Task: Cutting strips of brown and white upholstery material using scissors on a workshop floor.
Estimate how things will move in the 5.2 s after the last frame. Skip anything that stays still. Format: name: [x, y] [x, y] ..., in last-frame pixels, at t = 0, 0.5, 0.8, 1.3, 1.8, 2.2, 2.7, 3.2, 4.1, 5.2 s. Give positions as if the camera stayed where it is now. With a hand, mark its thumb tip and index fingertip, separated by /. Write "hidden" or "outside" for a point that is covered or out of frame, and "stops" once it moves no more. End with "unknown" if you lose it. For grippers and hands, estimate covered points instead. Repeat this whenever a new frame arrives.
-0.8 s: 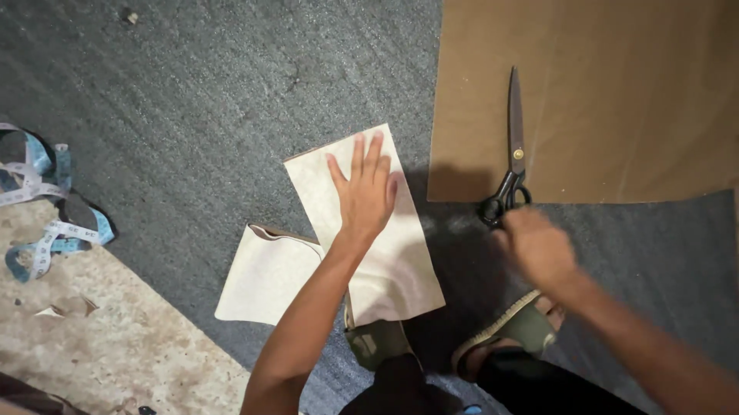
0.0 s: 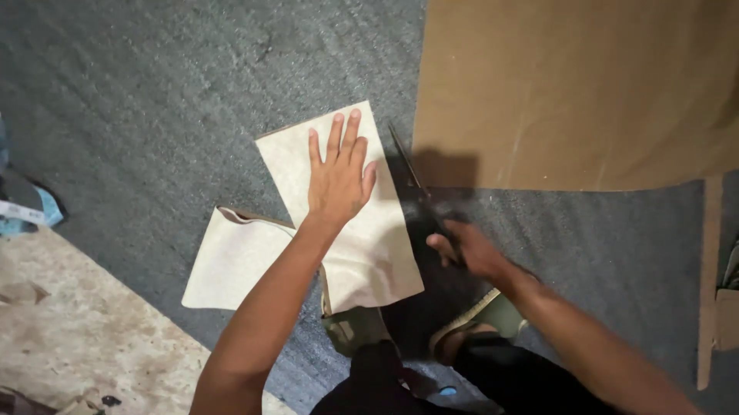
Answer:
large black-handled scissors: [424, 195] [411, 200] [407, 196] [402, 198] [405, 199] [411, 186] [426, 175] [433, 160] [443, 141] [442, 114]
right hand: [438, 232]/[438, 245] [412, 233]/[419, 240] [407, 231]/[422, 237] [398, 233]/[411, 231] [402, 233]/[424, 245] [416, 226]/[425, 233] [438, 213]/[460, 218] [451, 198]/[469, 196] [471, 173]/[481, 167] [477, 138]/[489, 126]

